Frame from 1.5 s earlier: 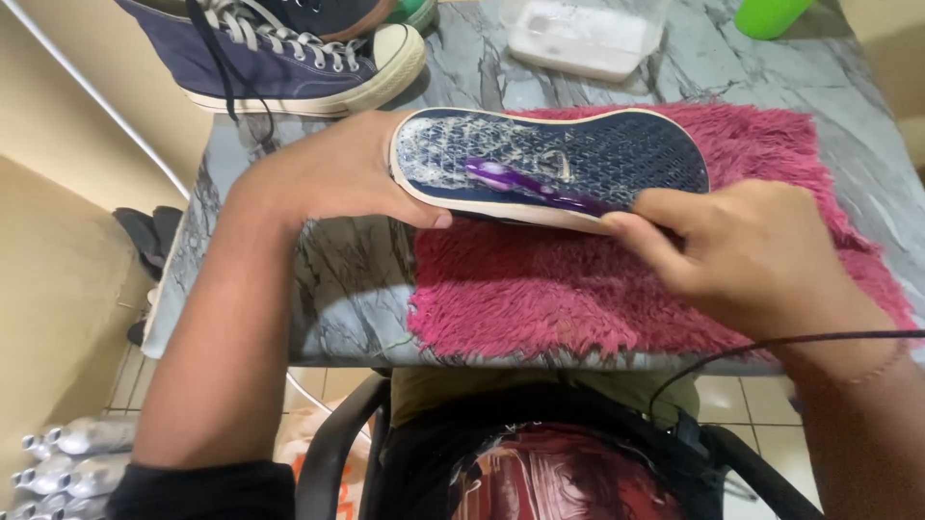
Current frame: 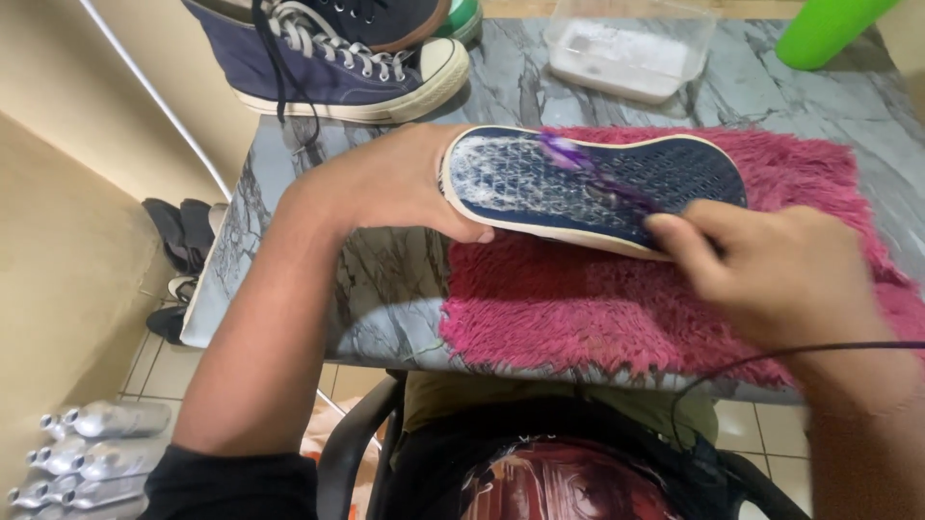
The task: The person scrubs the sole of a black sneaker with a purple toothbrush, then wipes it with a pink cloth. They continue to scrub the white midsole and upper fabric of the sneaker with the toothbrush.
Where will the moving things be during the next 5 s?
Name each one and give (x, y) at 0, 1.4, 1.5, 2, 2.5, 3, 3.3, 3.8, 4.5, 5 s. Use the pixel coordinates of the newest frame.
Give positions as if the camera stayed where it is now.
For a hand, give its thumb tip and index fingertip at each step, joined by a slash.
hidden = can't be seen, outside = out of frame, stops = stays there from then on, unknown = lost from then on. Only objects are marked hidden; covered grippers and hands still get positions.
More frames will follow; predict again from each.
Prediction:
purple toothbrush: (622, 188) (771, 94) (737, 46) (643, 43) (639, 51) (724, 78) (773, 79) (747, 240) (708, 243) (699, 231)
right hand: (657, 225)/(705, 276) (817, 136)/(810, 143) (784, 89)/(783, 78) (663, 43)/(659, 17) (660, 46)/(653, 49) (765, 86)/(751, 88) (815, 98)/(789, 95) (783, 295)/(774, 293) (739, 304)/(733, 271) (729, 289)/(725, 254)

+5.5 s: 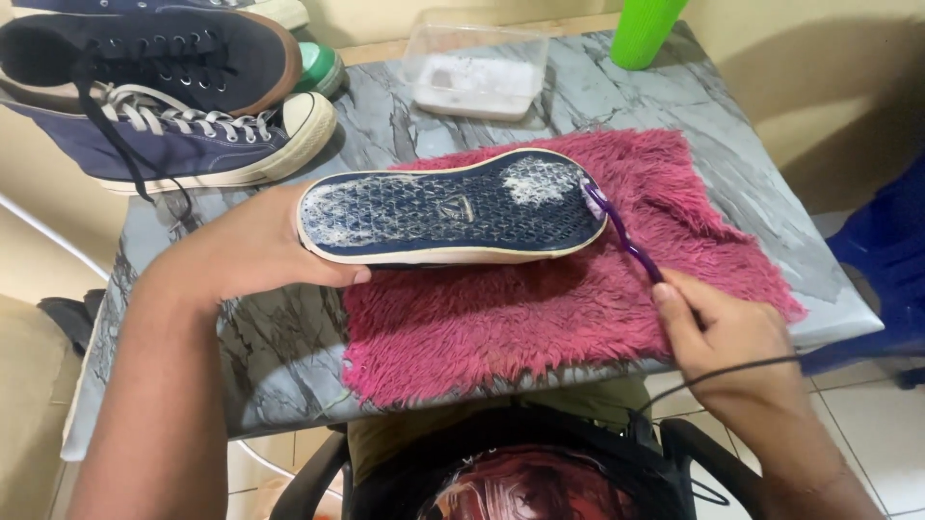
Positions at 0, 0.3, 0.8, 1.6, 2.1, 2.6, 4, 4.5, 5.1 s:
purple toothbrush: (632, 246) (595, 242) (589, 248) (563, 237) (548, 236) (556, 229) (590, 201) (604, 227) (551, 258)
left hand: (366, 284)/(387, 210) (369, 281)/(389, 198) (370, 277)/(389, 201) (367, 285)/(390, 208) (364, 285)/(392, 205) (363, 289)/(393, 199) (378, 291)/(382, 221) (362, 289)/(390, 192) (364, 287)/(393, 196)
right hand: (665, 293)/(652, 269) (628, 294)/(624, 263) (622, 301)/(617, 270) (595, 278)/(587, 251) (581, 283)/(580, 252) (582, 275)/(578, 249) (597, 247)/(605, 230) (616, 260)/(612, 291) (582, 312)/(585, 280)

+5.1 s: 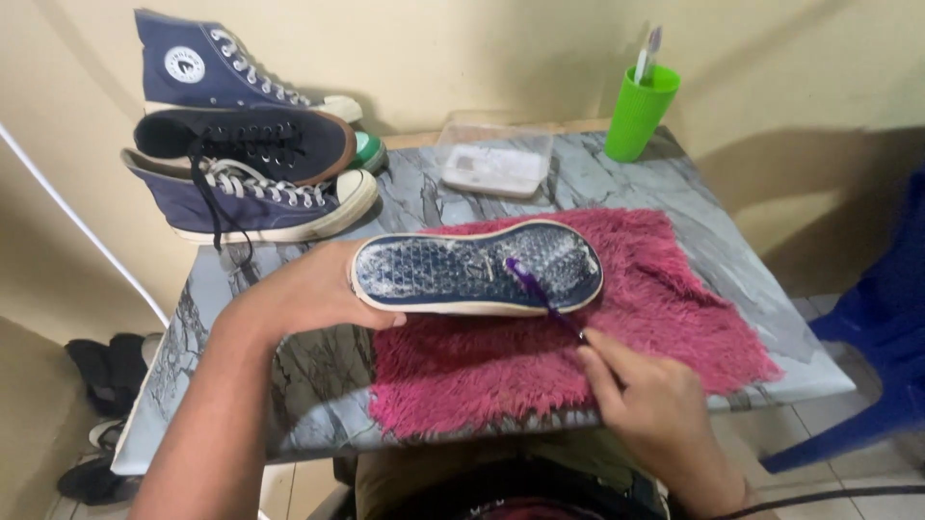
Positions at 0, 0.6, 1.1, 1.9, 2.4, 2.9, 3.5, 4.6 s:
purple toothbrush: (555, 312) (562, 293) (535, 290) (516, 298) (518, 298) (543, 306) (522, 285) (544, 318)
left hand: (399, 325)/(426, 253) (401, 323)/(422, 259) (398, 324)/(420, 264) (396, 327)/(425, 256) (394, 328)/(419, 259) (394, 330)/(422, 261) (414, 330)/(411, 279) (395, 330)/(422, 266)
right hand: (583, 360)/(585, 333) (585, 333)/(585, 313) (561, 331)/(560, 314) (551, 333)/(547, 314) (556, 338)/(552, 309) (581, 348)/(577, 319) (554, 326)/(556, 305) (578, 367)/(579, 342)

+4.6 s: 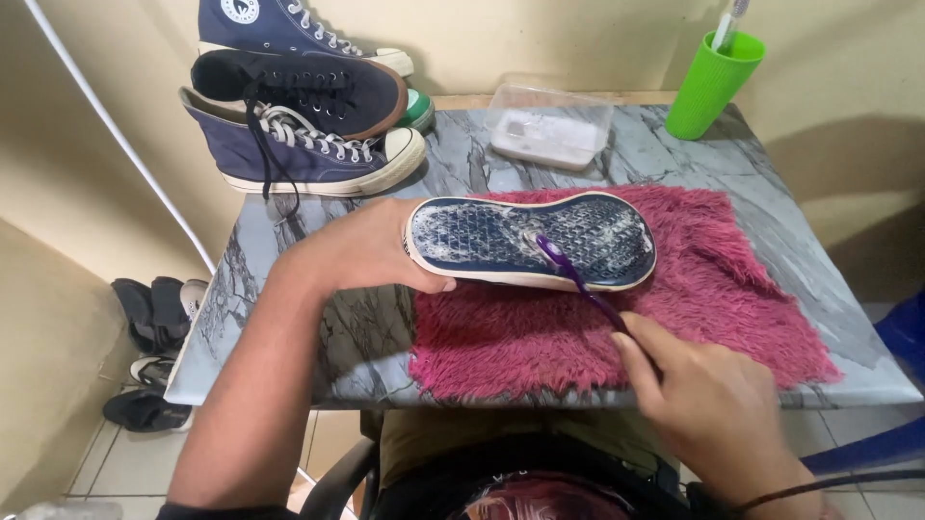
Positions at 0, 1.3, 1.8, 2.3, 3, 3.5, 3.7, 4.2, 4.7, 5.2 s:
purple toothbrush: (590, 295) (645, 282) (669, 297) (652, 281) (660, 263) (640, 242) (634, 236) (574, 250) (646, 268) (653, 249)
right hand: (622, 347)/(624, 322) (666, 331)/(660, 313) (682, 340)/(681, 338) (669, 330)/(667, 311) (676, 301)/(670, 291) (653, 275)/(652, 266) (650, 267)/(646, 264) (599, 290)/(598, 281) (659, 303)/(656, 294) (655, 289)/(657, 275)

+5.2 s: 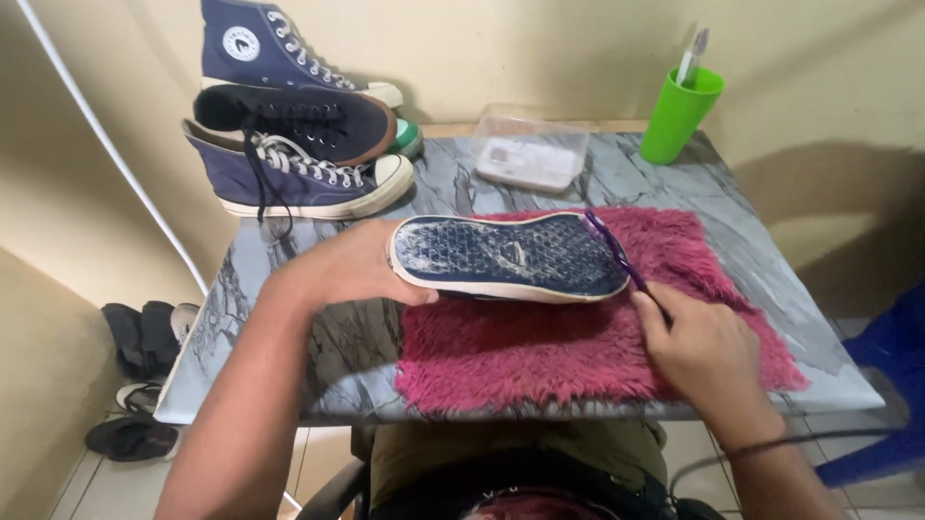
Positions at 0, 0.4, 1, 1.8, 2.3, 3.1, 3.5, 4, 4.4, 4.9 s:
purple toothbrush: (627, 266) (603, 284) (636, 285) (616, 299) (604, 304) (644, 313) (635, 321) (638, 315) (653, 307) (650, 305)
left hand: (426, 305)/(455, 243) (442, 307)/(447, 259) (447, 305)/(449, 255) (430, 300)/(447, 255) (429, 302)/(449, 256) (432, 300)/(454, 247) (433, 297)/(454, 246) (434, 296)/(455, 244) (434, 297)/(453, 249) (447, 299)/(442, 258)
right hand: (630, 303)/(633, 291) (619, 314)/(621, 300) (644, 331)/(647, 320) (635, 347)/(633, 328) (625, 347)/(622, 328) (661, 359)/(664, 364) (651, 375)/(655, 355) (654, 370)/(659, 347) (665, 349)/(672, 362) (663, 344)/(660, 333)

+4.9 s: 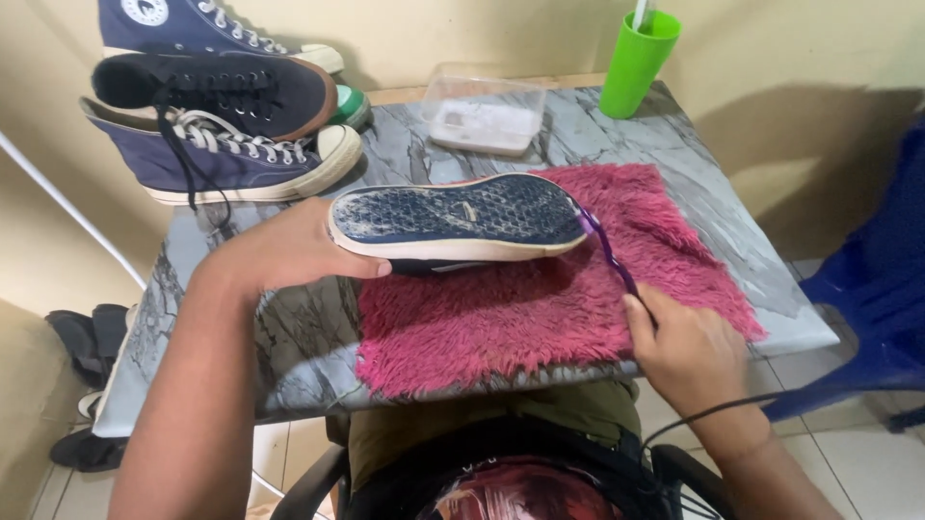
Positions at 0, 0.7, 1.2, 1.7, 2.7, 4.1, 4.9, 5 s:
black sneaker with white midsole and blue sole: (460, 224) (462, 222) (464, 228) (464, 233) (482, 235) (490, 221) (503, 237) (500, 226)
purple toothbrush: (616, 264) (588, 254) (529, 92) (496, 121) stops
left hand: (402, 277)/(396, 232) (384, 278)/(401, 225) (382, 285)/(406, 207) (380, 287)/(407, 199) (407, 284)/(429, 195) (391, 225)/(418, 182) (413, 220)/(423, 193) (337, 195)/(407, 146)
right hand: (630, 303)/(628, 292) (615, 300)/(620, 271) (546, 85)/(546, 113) (605, 113)/(611, 79) (602, 135)/(592, 139) (523, 169)/(497, 150) (503, 245)/(464, 204) (498, 238)/(463, 190)

